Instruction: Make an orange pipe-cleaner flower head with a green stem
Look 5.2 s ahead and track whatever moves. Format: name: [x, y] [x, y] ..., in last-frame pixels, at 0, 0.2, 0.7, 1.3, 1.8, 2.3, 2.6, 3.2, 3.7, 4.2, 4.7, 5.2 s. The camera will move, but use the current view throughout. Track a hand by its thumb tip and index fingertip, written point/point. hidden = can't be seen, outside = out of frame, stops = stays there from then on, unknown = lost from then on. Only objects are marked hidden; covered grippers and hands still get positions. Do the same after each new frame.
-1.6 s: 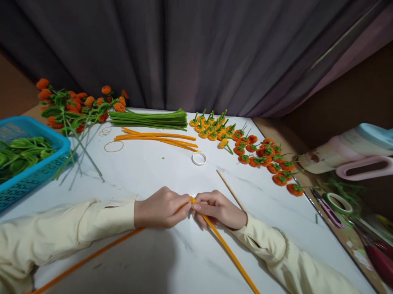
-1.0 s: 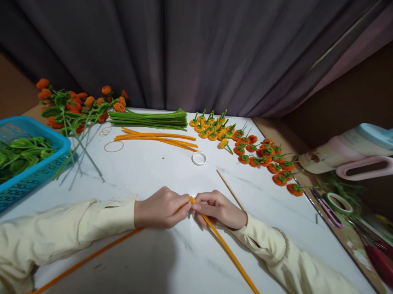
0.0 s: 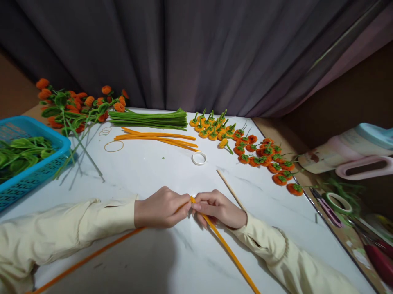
long joined orange pipe cleaner: [193, 200] [193, 200] [193, 200] [193, 200] [194, 192] [193, 190] [194, 191] [193, 190] [193, 192] [193, 192] [192, 192] [192, 196]
left hand: [188, 205]/[183, 213] [188, 205]/[183, 213] [188, 204]/[184, 212] [190, 205]/[184, 213] [188, 196]/[193, 193] [186, 197]/[192, 195] [185, 200]/[192, 196] [184, 201]/[196, 194] [181, 203]/[194, 194] [181, 202]/[195, 194] [179, 202]/[195, 192] [179, 202]/[192, 197]
right hand: [193, 204]/[195, 216] [193, 204]/[195, 216] [194, 204]/[195, 216] [193, 204]/[195, 216] [195, 195]/[195, 206] [193, 193]/[193, 194] [194, 195]/[193, 193] [199, 198]/[193, 195] [199, 198]/[193, 196] [199, 200]/[194, 201] [200, 201]/[193, 204] [196, 203]/[193, 205]

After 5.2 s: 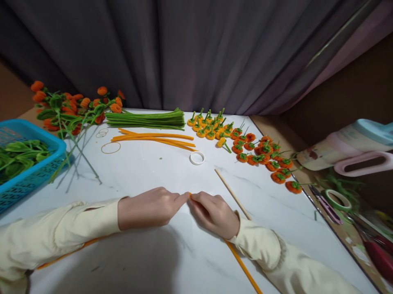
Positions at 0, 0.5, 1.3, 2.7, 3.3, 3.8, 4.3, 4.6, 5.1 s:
long joined orange pipe cleaner: [190, 196] [189, 198] [189, 198] [190, 202] [189, 209] [194, 218] [194, 226] [195, 224] [192, 211]
left hand: [176, 203]/[190, 197] [183, 204]/[190, 206] [182, 203]/[186, 207] [185, 205]/[180, 210] [183, 210]/[175, 215] [194, 219]/[188, 232] [195, 223]/[189, 239] [195, 224]/[191, 238] [193, 209]/[189, 224]
right hand: [194, 203]/[191, 205] [193, 204]/[189, 195] [192, 204]/[189, 198] [194, 208]/[192, 208] [197, 215]/[191, 218] [197, 226]/[195, 222] [200, 226]/[193, 237] [201, 222]/[197, 237] [198, 212]/[194, 222]

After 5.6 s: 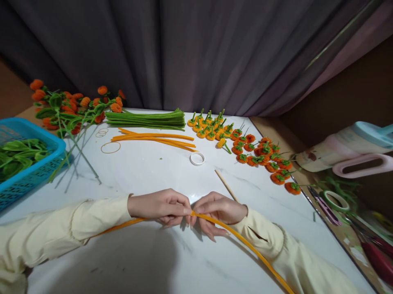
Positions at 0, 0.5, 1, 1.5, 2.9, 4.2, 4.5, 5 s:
long joined orange pipe cleaner: [193, 213] [192, 218] [193, 222] [191, 223] [192, 231] [192, 239] [194, 223] [194, 218]
left hand: [193, 211]/[190, 226] [194, 216]/[186, 230] [194, 219]/[187, 235] [194, 219]/[186, 234] [189, 231]/[185, 241] [187, 240]/[183, 249] [190, 227]/[184, 235] [190, 217]/[183, 229]
right hand: [199, 211]/[194, 225] [194, 219]/[193, 230] [197, 222]/[194, 234] [193, 228]/[189, 239] [191, 239]/[193, 246] [193, 247]/[198, 256] [196, 239]/[201, 245] [195, 204]/[196, 233]

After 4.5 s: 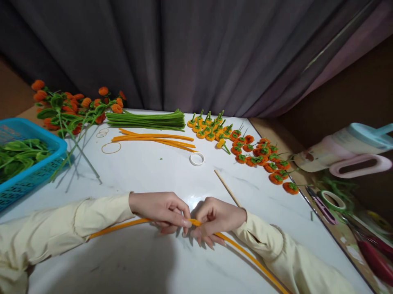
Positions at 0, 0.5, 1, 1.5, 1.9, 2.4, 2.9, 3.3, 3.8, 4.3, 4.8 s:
long joined orange pipe cleaner: [194, 222] [194, 217] [190, 220] [190, 226] [189, 229] [190, 230] [190, 229] [189, 229] [191, 232] stops
left hand: [190, 226]/[184, 233] [190, 216]/[183, 228] [190, 229]/[188, 237] [190, 225]/[185, 238] [190, 230]/[182, 242] [189, 231]/[182, 242] [188, 230]/[180, 241] [188, 231]/[181, 243] [188, 233]/[184, 248] [187, 231]/[183, 245] [188, 235]/[186, 246]
right hand: [196, 237]/[200, 243] [195, 203]/[195, 232] [187, 215]/[201, 236] [186, 219]/[196, 248] [184, 234]/[198, 256] [184, 242]/[201, 257] [185, 241]/[192, 250] [184, 239]/[194, 249] [190, 245]/[192, 256] [188, 243]/[194, 252] [187, 248]/[190, 257]

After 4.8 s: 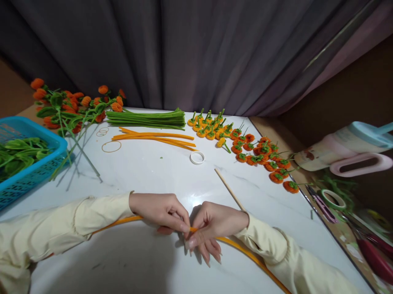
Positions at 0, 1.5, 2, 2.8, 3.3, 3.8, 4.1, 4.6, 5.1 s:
long joined orange pipe cleaner: [192, 229] [190, 230] [190, 225] [190, 221] [188, 226] [188, 224] [187, 228] [187, 234] [186, 235]
left hand: [189, 233]/[187, 244] [188, 231]/[177, 237] [189, 226]/[176, 240] [187, 221]/[174, 231] [187, 225]/[171, 231] [187, 222]/[172, 229] [187, 226]/[171, 230] [185, 232]/[172, 237] [185, 236]/[172, 239]

